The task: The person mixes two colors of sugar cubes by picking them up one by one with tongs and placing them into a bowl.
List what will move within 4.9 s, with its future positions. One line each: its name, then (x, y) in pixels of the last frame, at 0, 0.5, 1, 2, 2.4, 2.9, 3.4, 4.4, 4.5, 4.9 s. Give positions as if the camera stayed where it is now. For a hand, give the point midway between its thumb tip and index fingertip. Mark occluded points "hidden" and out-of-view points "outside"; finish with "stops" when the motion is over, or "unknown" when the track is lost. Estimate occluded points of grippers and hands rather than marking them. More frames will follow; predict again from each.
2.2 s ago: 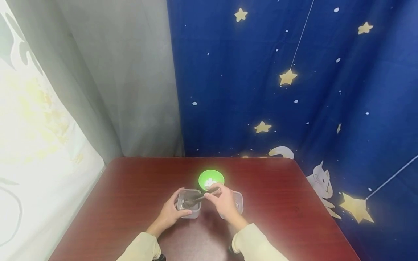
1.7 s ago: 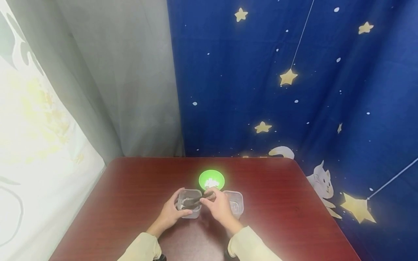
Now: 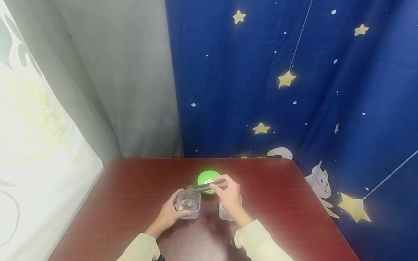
dark gray tongs: (206, 186) (212, 180) (220, 172) (226, 172) (218, 180) (209, 190) (201, 196) (196, 195) (197, 195) (201, 191)
right hand: (208, 184) (216, 177) (225, 170) (231, 171) (222, 178) (212, 187) (202, 193) (196, 193) (197, 193) (202, 189)

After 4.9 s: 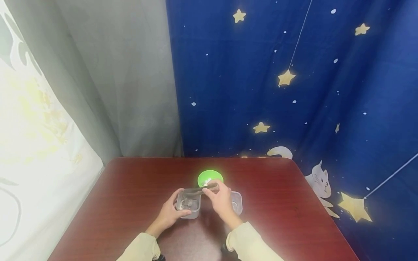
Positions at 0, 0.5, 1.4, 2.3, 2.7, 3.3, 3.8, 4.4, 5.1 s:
dark gray tongs: (201, 190) (205, 186) (222, 170) (229, 166) (225, 171) (215, 180) (210, 187) (202, 195) (199, 197)
right hand: (201, 188) (206, 183) (228, 168) (234, 165) (230, 169) (219, 178) (213, 184) (204, 192) (200, 194)

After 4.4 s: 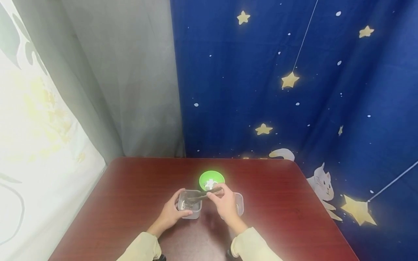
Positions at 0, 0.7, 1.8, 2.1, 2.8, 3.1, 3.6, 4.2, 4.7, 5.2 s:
dark gray tongs: (204, 196) (201, 197) (202, 199) (202, 198) (202, 199) (203, 198) (207, 191) (212, 183) (217, 174) (221, 167)
right hand: (206, 192) (202, 194) (201, 198) (202, 197) (202, 197) (203, 196) (209, 189) (213, 181) (218, 172) (223, 166)

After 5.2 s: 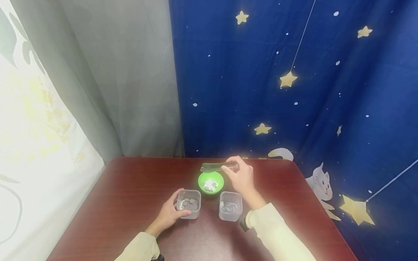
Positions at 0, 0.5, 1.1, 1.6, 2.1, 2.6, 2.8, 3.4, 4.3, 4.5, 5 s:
dark gray tongs: (219, 167) (221, 168) (218, 173) (211, 179) (205, 185) (199, 194) (198, 196) (197, 197) (196, 199) (197, 195) (201, 187)
right hand: (221, 165) (222, 166) (219, 171) (213, 177) (205, 185) (201, 193) (199, 194) (196, 196) (195, 198) (197, 196) (201, 186)

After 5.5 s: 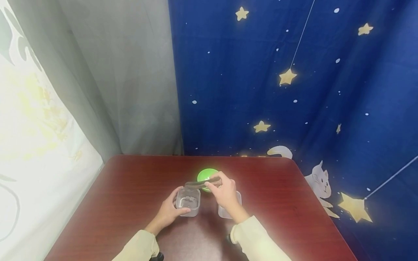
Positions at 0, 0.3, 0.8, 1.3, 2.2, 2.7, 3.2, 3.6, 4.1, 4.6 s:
dark gray tongs: (203, 183) (200, 188) (199, 194) (198, 195) (198, 196) (199, 197) (203, 191) (207, 184) (212, 175) (217, 168)
right hand: (204, 182) (200, 187) (198, 192) (197, 193) (196, 196) (197, 196) (203, 189) (208, 183) (213, 173) (219, 166)

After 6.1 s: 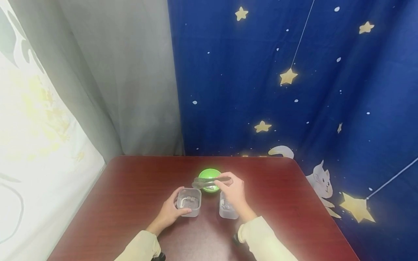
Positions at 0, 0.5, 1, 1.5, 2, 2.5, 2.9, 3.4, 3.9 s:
dark gray tongs: (212, 181) (204, 190) (199, 195) (199, 194) (199, 194) (202, 190) (207, 185) (213, 179) (220, 172)
right hand: (213, 179) (204, 189) (198, 195) (197, 194) (197, 193) (201, 189) (207, 184) (214, 178) (220, 172)

